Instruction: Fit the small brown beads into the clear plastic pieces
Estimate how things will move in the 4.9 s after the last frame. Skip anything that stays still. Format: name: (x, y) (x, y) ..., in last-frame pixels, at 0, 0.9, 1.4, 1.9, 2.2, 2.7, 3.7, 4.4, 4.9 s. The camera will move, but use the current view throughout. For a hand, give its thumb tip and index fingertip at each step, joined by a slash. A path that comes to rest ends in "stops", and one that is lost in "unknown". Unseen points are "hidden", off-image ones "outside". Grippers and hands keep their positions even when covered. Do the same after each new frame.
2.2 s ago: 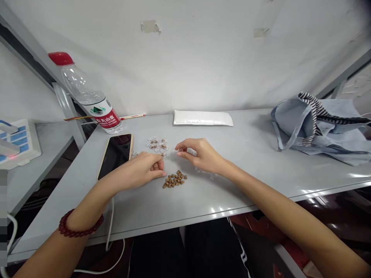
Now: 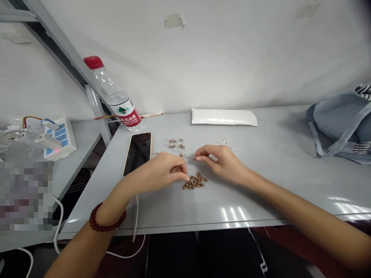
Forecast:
clear plastic piece: hidden hidden (207, 154) (200, 156) stops
left hand: (189, 178)/(183, 180) (183, 173)/(183, 178) (185, 167)/(183, 173) (199, 162)/(197, 161) (197, 160)/(201, 157) (199, 160)/(202, 159) (200, 159)/(202, 155) (199, 158)/(206, 150) (199, 160)/(201, 154)
right hand: (199, 157)/(196, 161) (210, 157)/(203, 158) (211, 159)/(209, 160) (204, 157)/(201, 149) (203, 159)/(199, 152) (203, 157)/(202, 150) (203, 152)/(216, 150) (198, 154)/(211, 152) (200, 155)/(208, 153)

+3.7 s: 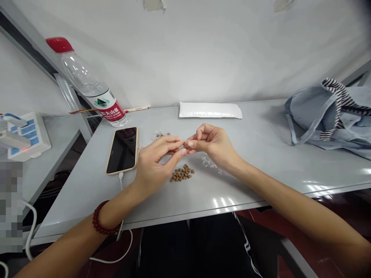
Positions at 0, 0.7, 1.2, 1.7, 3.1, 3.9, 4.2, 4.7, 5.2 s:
clear plastic piece: (185, 145) (184, 145) (184, 147) (185, 148) (183, 149) (181, 152) (183, 155) (183, 163) (180, 153)
left hand: (184, 150)/(187, 146) (184, 149)/(191, 142) (184, 151)/(185, 145) (184, 148)/(182, 149) (187, 148)/(183, 149) (184, 149)/(181, 151) (187, 154)/(178, 163) (187, 161)/(180, 173) (184, 151)/(179, 165)
right hand: (186, 143)/(201, 141) (182, 146)/(195, 143) (184, 146)/(192, 144) (183, 144)/(192, 143) (182, 147)/(182, 150) (181, 154)/(182, 146) (183, 156)/(182, 153) (185, 161)/(180, 158) (182, 160)/(175, 150)

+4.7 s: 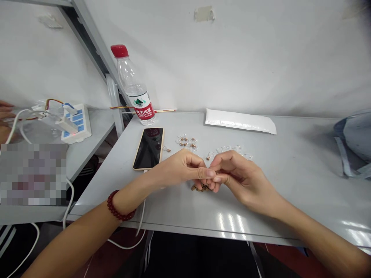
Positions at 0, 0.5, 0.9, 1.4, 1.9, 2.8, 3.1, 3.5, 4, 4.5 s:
clear plastic piece: (212, 175) (207, 162) (196, 155) (199, 163) (203, 164) hidden hidden hidden hidden hidden
small brown bead: hidden hidden hidden hidden hidden (198, 182) (198, 178) (203, 173) (205, 171) (207, 167)
left hand: (220, 175)/(209, 185) (213, 162)/(205, 175) (198, 153)/(195, 157) (192, 150)/(189, 151) (203, 167)/(203, 165) (196, 183)/(197, 186) (196, 179)/(199, 181) (199, 175)/(202, 179) (206, 173)/(206, 175) (208, 168)/(207, 168)
right hand: (216, 174)/(213, 170) (209, 171)/(203, 159) (220, 156)/(215, 150) (225, 152)/(217, 150) (223, 155)/(214, 156) (224, 154)/(216, 154) (231, 151)/(224, 150) (237, 165)/(224, 162) (229, 161)/(214, 154) (222, 156)/(211, 153)

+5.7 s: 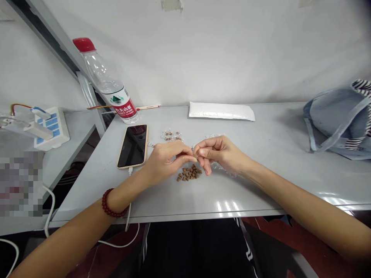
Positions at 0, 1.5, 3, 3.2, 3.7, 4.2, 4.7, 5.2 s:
clear plastic piece: hidden (207, 141) (198, 147) (193, 145) (194, 147) (192, 149) (190, 148) (192, 146)
left hand: (195, 157)/(191, 159) (189, 154)/(194, 155) (194, 150)/(192, 148) (192, 148)/(190, 144) (194, 149)/(191, 146) (193, 149)/(194, 150) (192, 153)/(190, 145) (191, 146)/(189, 144)
right hand: (197, 151)/(194, 157) (209, 141)/(204, 143) (202, 149)/(201, 147) (198, 149)/(197, 146) (194, 152)/(193, 147) (195, 152)/(191, 158) (197, 151)/(187, 152) (197, 147)/(185, 140)

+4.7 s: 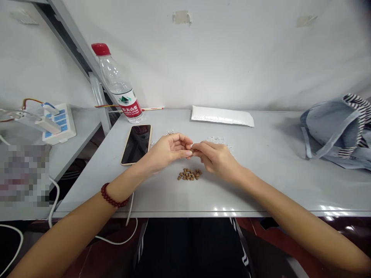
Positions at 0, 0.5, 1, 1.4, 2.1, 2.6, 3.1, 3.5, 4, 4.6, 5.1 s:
clear plastic piece: (192, 148) (193, 146) (179, 145) hidden hidden hidden hidden hidden hidden hidden hidden
clear plastic piece: hidden hidden hidden hidden (204, 142) (201, 143) (202, 140) (194, 147) (193, 147) (194, 154) (193, 154)
small brown bead: hidden hidden hidden hidden (182, 172) (181, 171) (181, 165) (191, 147) (192, 147) (193, 154) (193, 154)
left hand: (194, 153)/(191, 145) (192, 146)/(191, 144) (178, 148)/(181, 146) (174, 149)/(183, 152) (179, 176)/(182, 177) (180, 173)/(179, 177) (179, 168)/(181, 170) (192, 147)/(190, 147) (192, 145)/(190, 146) (194, 154)/(192, 155) (193, 154)/(188, 154)
right hand: (198, 151)/(189, 153) (199, 147)/(187, 140) (215, 137)/(210, 134) (213, 140)/(208, 140) (208, 144)/(206, 145) (206, 146)/(199, 144) (206, 143)/(200, 144) (194, 151)/(195, 146) (193, 152)/(200, 150) (199, 159)/(204, 156) (201, 158)/(197, 156)

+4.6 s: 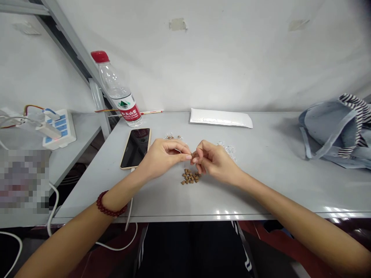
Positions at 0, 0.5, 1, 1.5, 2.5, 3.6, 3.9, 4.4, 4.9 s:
clear plastic piece: (192, 157) (192, 157) (180, 148) hidden hidden hidden hidden hidden hidden
clear plastic piece: hidden hidden hidden hidden (207, 146) (194, 163) (192, 156) stops
small brown bead: hidden hidden hidden (186, 173) (188, 177) (194, 165) (192, 157) stops
left hand: (193, 157)/(191, 158) (191, 157)/(187, 157) (180, 152)/(179, 153) (185, 176)/(185, 174) (190, 179)/(183, 178) (198, 164)/(182, 167) (192, 160)/(186, 161) (186, 157)/(185, 154) (190, 176)/(188, 179)
right hand: (198, 161)/(203, 159) (201, 161)/(197, 159) (221, 145)/(218, 145) (223, 149)/(219, 149) (211, 147)/(205, 148) (202, 163)/(192, 172) (196, 156)/(189, 155) (222, 140)/(218, 138) (220, 145)/(214, 145)

